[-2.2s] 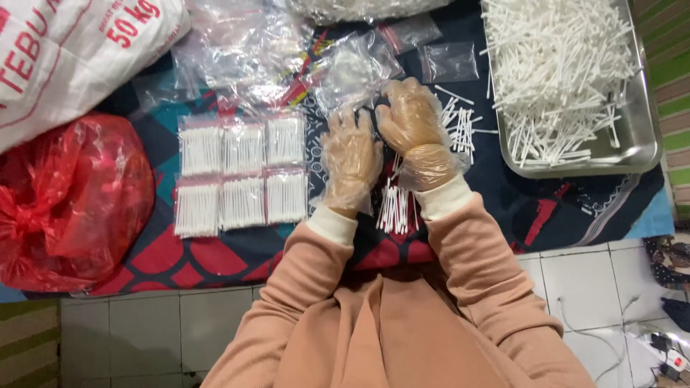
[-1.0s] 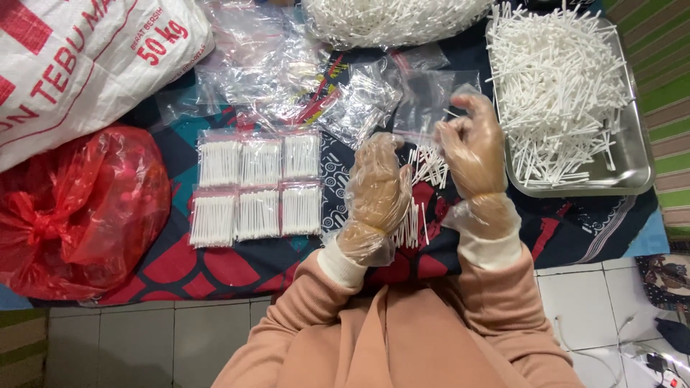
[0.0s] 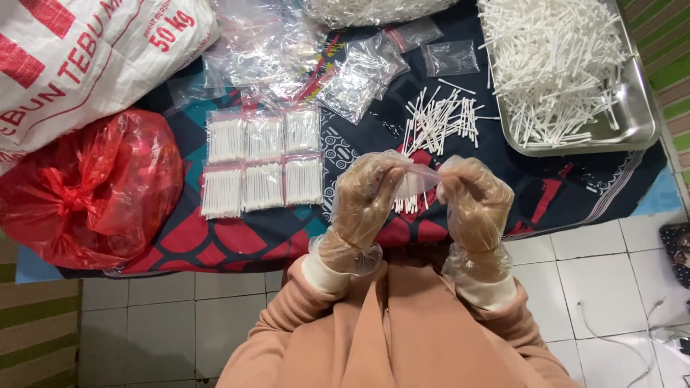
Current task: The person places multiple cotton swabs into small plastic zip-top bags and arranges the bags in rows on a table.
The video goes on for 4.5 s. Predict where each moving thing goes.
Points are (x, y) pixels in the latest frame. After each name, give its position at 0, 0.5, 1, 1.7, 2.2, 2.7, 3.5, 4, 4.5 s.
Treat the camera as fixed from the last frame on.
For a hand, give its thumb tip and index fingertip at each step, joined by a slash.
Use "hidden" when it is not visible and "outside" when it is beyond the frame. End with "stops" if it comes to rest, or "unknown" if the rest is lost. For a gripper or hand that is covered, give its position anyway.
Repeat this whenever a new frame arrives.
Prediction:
small clear zip-top bag: (415, 180) (424, 189) (424, 183) (429, 161) (416, 161) (397, 172) (395, 182) (388, 186) (401, 186)
left hand: (402, 166)/(412, 166) (411, 173)/(423, 162) (417, 182)/(422, 184) (439, 190)/(434, 167) (405, 176)/(399, 183) (396, 189)/(383, 201) (383, 161)/(377, 161) (363, 150)/(349, 129) (405, 215)/(408, 156)
right hand: (438, 174)/(438, 176) (440, 202)/(449, 198) (427, 190)/(427, 189) (422, 186)/(428, 190) (421, 182)/(434, 192) (406, 192)/(398, 196) (401, 205)/(402, 201) (411, 199)/(415, 203) (395, 203)/(402, 201)

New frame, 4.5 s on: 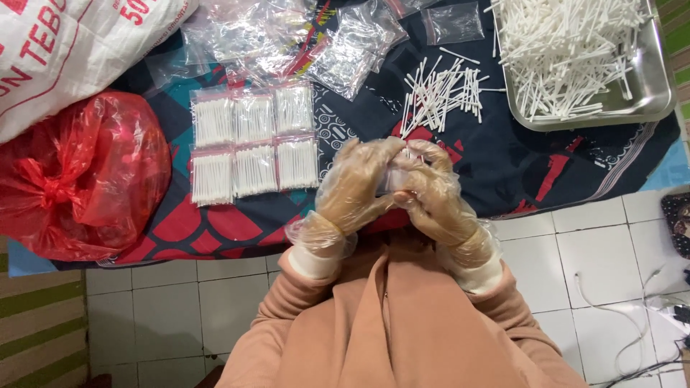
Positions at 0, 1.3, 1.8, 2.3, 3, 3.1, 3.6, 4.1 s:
small clear zip-top bag: (396, 176) (388, 168) (400, 178) (370, 159) (380, 163) (382, 164) (387, 171) (361, 157)
white cotton swab: hidden (441, 151) (405, 173) hidden hidden hidden hidden hidden
left hand: (401, 204)/(404, 141) (420, 183)/(405, 147) (425, 183)/(417, 151) (397, 171)/(379, 138) (412, 176)/(395, 143) (413, 179)/(398, 144) (414, 185)/(400, 146) (391, 169)/(373, 137)
right hand: (390, 195)/(398, 191) (438, 151)/(449, 123) (405, 162)/(408, 167) (408, 169)/(426, 156) (436, 144)/(447, 121) (438, 140)/(448, 123) (405, 154)/(411, 153) (418, 167)/(427, 167)

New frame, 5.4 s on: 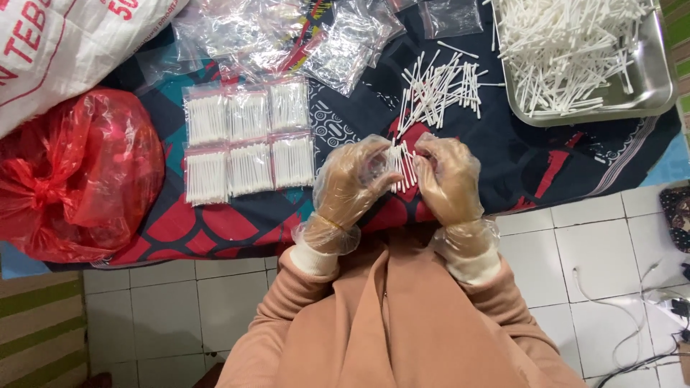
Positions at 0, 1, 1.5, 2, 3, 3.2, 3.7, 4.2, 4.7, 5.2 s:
small clear zip-top bag: (375, 165) (371, 164) (394, 174) (371, 164) (399, 179) (389, 172) (371, 166) (379, 171) (386, 175) (367, 165)
white cotton swab: hidden (423, 159) (406, 168) hidden hidden hidden hidden hidden hidden hidden
white cotton swab: hidden hidden hidden (412, 148) (410, 166) hidden hidden hidden hidden hidden
white cotton swab: hidden hidden hidden hidden hidden hidden hidden (429, 154) (393, 164) hidden
left hand: (412, 178)/(394, 143) (406, 178)/(387, 142) (417, 190)/(406, 152) (406, 177)/(389, 142) (418, 186)/(411, 158) (415, 185)/(403, 149) (402, 175)/(385, 147) (407, 180)/(394, 153) (404, 168)/(391, 146) (395, 173)/(381, 150)
right hand: (415, 155)/(415, 148) (428, 161)/(420, 149) (420, 157)/(427, 162) (413, 160)/(423, 147) (421, 154)/(423, 158) (412, 154)/(408, 147) (409, 166)/(416, 164) (430, 148)/(433, 131) (394, 164)/(401, 163) (409, 169)/(415, 167)

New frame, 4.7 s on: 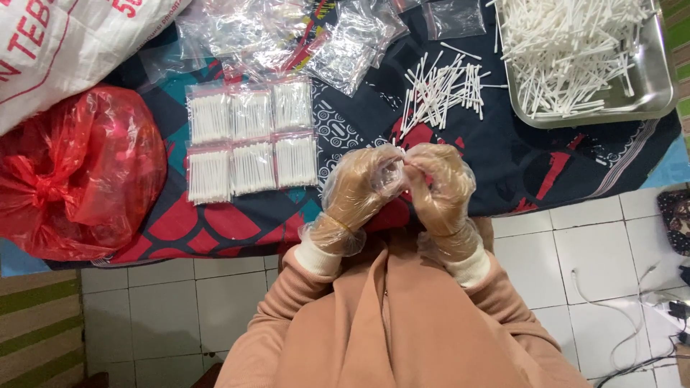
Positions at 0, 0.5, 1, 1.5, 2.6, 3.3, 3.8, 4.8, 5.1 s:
small clear zip-top bag: (390, 175) (371, 164) (388, 172) (394, 177) (391, 173) (369, 164) (367, 164) (367, 163) (361, 161)
white cotton swab: hidden (406, 158) (437, 153) (401, 164) hidden hidden hidden hidden hidden
left hand: (409, 167)/(397, 145) (400, 172)/(386, 149) (410, 181)/(403, 153) (415, 179)/(406, 159) (420, 183)/(403, 149) (400, 176)/(382, 147) (395, 172)/(378, 147) (393, 175)/(380, 146) (390, 171)/(372, 140)
right hand: (400, 163)/(406, 162) (412, 168)/(418, 166) (434, 148)/(452, 129) (396, 165)/(405, 163) (439, 144)/(451, 125) (400, 171)/(412, 154) (415, 164)/(415, 164) (397, 165)/(412, 150) (401, 168)/(408, 166)

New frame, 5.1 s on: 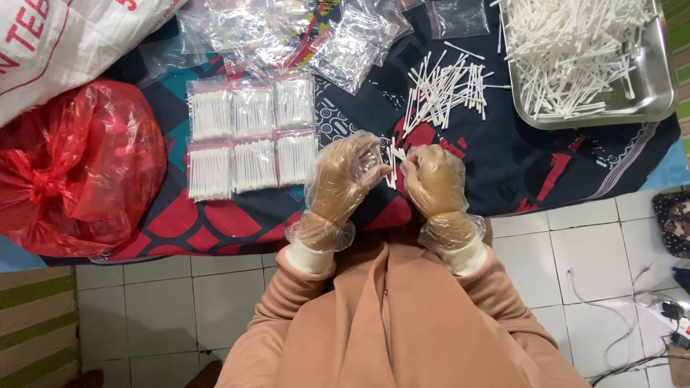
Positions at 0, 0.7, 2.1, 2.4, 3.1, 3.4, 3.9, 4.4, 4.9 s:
small clear zip-top bag: (367, 160) (398, 174) (396, 172) (395, 175) (374, 161) (380, 164) (390, 169) (375, 161) (382, 163)
white cotton swab: (400, 155) (425, 160) hidden hidden hidden hidden hidden hidden hidden
white cotton swab: hidden hidden hidden hidden (404, 155) (437, 151) (407, 159) hidden hidden
white cotton swab: hidden hidden hidden hidden hidden hidden hidden (399, 155) (428, 161)
left hand: (396, 170)/(378, 139) (419, 179)/(410, 151) (415, 177)/(405, 152) (419, 177)/(406, 150) (400, 170)/(385, 142) (405, 172)/(395, 146) (411, 174)/(402, 149) (402, 172)/(389, 144) (409, 172)/(399, 143)
right hand: (405, 166)/(411, 165) (425, 157)/(444, 154) (444, 151)/(453, 148) (410, 160)/(407, 169) (408, 165)/(413, 163) (438, 140)/(452, 121) (409, 157)/(409, 159) (405, 166)/(412, 163) (431, 144)/(441, 123)

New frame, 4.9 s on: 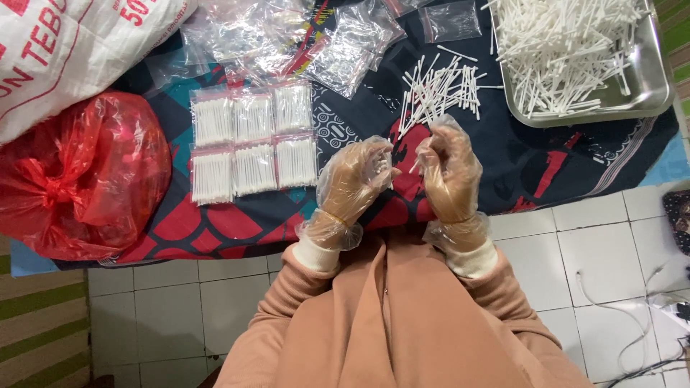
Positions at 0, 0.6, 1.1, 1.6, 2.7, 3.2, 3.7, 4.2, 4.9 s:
small clear zip-top bag: (376, 165) (388, 176) (367, 169) (369, 168) (372, 170) (371, 167) (376, 171) (392, 181) (372, 168)
white cotton swab: (418, 161) (396, 170) hidden hidden hidden hidden hidden hidden hidden
white cotton swab: hidden hidden hidden hidden (393, 159) (387, 160) (416, 150) (401, 175) hidden
left hand: (403, 172)/(392, 145) (413, 181)/(403, 157) (393, 176)/(381, 151) (393, 173)/(381, 151) (399, 177)/(388, 152) (395, 173)/(383, 149) (401, 180)/(394, 156) (412, 186)/(404, 161) (397, 171)/(385, 153)
right hand: (420, 144)/(430, 123) (395, 168)/(396, 167) (387, 172)/(398, 152) (391, 166)/(400, 167) (400, 150)/(403, 133) (388, 170)/(398, 162) (418, 160)/(416, 132) (404, 169)/(414, 172) (395, 165)/(400, 159)

